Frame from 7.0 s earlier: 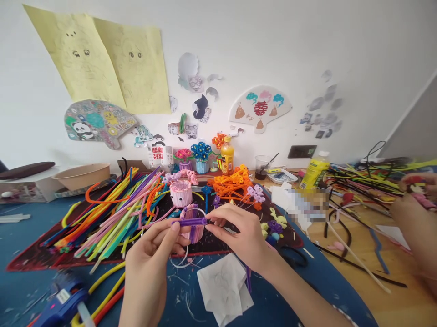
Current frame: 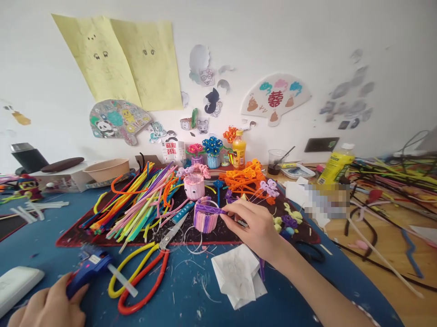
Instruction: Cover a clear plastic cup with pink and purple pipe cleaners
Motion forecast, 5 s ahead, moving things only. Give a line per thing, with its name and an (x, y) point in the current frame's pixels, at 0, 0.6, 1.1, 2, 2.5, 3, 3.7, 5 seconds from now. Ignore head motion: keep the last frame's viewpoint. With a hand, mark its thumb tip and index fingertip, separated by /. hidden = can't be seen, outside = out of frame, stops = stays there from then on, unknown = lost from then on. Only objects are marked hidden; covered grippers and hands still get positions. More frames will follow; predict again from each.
clear cup with pink and purple stripes: (206, 217) (209, 213) (194, 194) (213, 203) (214, 207) (217, 211) (223, 226) (222, 231)
folded purple pipe cleaner: (210, 210) (224, 193) (221, 202) (226, 210) (221, 207) (226, 215) (230, 224) (227, 226)
right hand: (225, 214)/(222, 215) (238, 197)/(235, 197) (234, 204)/(232, 208) (227, 208)/(227, 213) (222, 212)/(224, 212) (224, 213)/(227, 209) (222, 212)/(226, 208) (228, 248)/(222, 222)

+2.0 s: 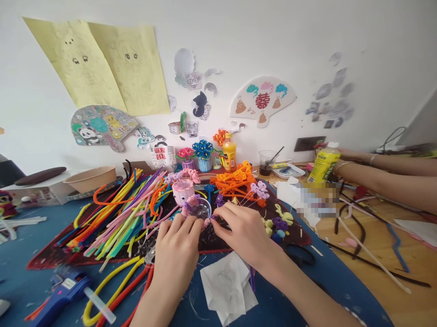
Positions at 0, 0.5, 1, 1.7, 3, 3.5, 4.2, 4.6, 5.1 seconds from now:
clear cup with pink and purple stripes: (199, 212) (200, 216) (203, 221) (207, 238) (205, 244) (205, 246) (206, 247) (203, 245) (201, 242)
folded purple pipe cleaner: (214, 218) (208, 215) (213, 224) (217, 234) (213, 237) (215, 239) (218, 241) (213, 235) (211, 234)
left hand: (197, 227)/(201, 231) (201, 227)/(200, 235) (205, 231)/(202, 238) (204, 233)/(199, 247) (202, 232)/(202, 242) (205, 234)/(199, 247) (206, 237)/(200, 249) (201, 236)/(199, 245) (199, 232)/(200, 241)
right hand: (214, 216)/(216, 221) (209, 220)/(212, 220) (211, 222)/(214, 218) (208, 222)/(213, 216) (213, 262)/(209, 232) (208, 243)/(211, 231) (208, 238)/(214, 231) (212, 261)/(211, 231) (206, 246)/(201, 216)

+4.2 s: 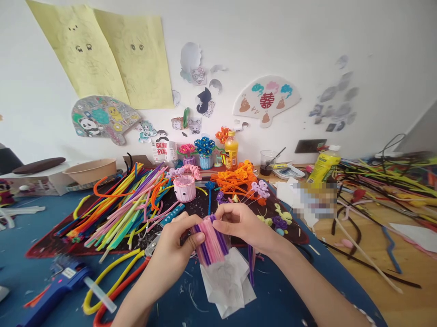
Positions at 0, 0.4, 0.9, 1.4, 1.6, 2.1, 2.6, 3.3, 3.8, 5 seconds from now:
clear cup with pink and purple stripes: (210, 240) (207, 238) (205, 235) (206, 237) (206, 237) (206, 236) (207, 236) (207, 237) (209, 238) (192, 214)
folded purple pipe cleaner: (220, 235) (215, 230) (214, 229) (214, 229) (214, 229) (214, 230) (216, 234) (217, 235) (218, 237) (198, 217)
left hand: (208, 231)/(202, 243) (203, 230)/(201, 239) (202, 226)/(203, 235) (202, 224)/(202, 235) (202, 224)/(202, 234) (201, 225)/(202, 236) (202, 226)/(201, 242) (204, 227)/(204, 239) (204, 226)/(203, 238) (185, 216)/(189, 220)
right hand: (211, 231)/(216, 226) (214, 254)/(213, 226) (209, 240)/(203, 210) (207, 239)/(203, 217) (207, 242)/(203, 217) (211, 233)/(206, 218) (211, 238)/(214, 227) (214, 239)/(215, 227) (213, 236)/(217, 228) (229, 202)/(228, 213)

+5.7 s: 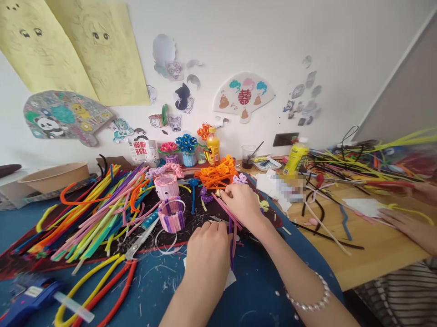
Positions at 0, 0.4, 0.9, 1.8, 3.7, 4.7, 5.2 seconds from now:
long purple pipe cleaner: (231, 238) (231, 238) (228, 242) (195, 222) hidden hidden hidden
pink pipe cleaner: (227, 210) (224, 207) (225, 209) (214, 202) (186, 193) (178, 195) (177, 191)
left hand: (222, 233)/(221, 242) (222, 229)/(222, 238) (219, 222)/(225, 220) (205, 202)/(208, 203) (178, 196)/(175, 198) (174, 198)/(174, 199) (169, 194)/(168, 199)
right hand: (222, 192)/(226, 204) (228, 208)/(228, 211) (224, 195)/(225, 203) (213, 185)/(208, 193) (298, 210)/(289, 229) unknown

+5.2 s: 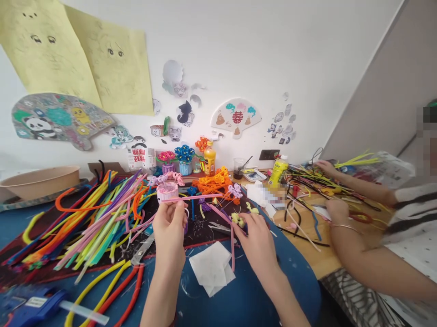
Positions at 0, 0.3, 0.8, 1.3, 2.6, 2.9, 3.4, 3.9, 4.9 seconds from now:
pink pipe cleaner: (191, 197) (195, 214) (194, 229) (196, 234) (198, 228) (197, 229) (197, 224) stops
left hand: (185, 200)/(183, 204) (187, 214)/(186, 220) (189, 233)/(191, 235) (193, 230)/(195, 243) (195, 232)/(191, 263) (194, 232)/(192, 259) (193, 238)/(193, 222) (190, 240)/(193, 223) (186, 236)/(188, 223)
right hand: (232, 220)/(233, 220) (213, 208)/(205, 209) (210, 220)/(204, 224) (199, 208)/(193, 220) (197, 217)/(195, 235) (196, 215)/(191, 230) (202, 207)/(197, 219) stops

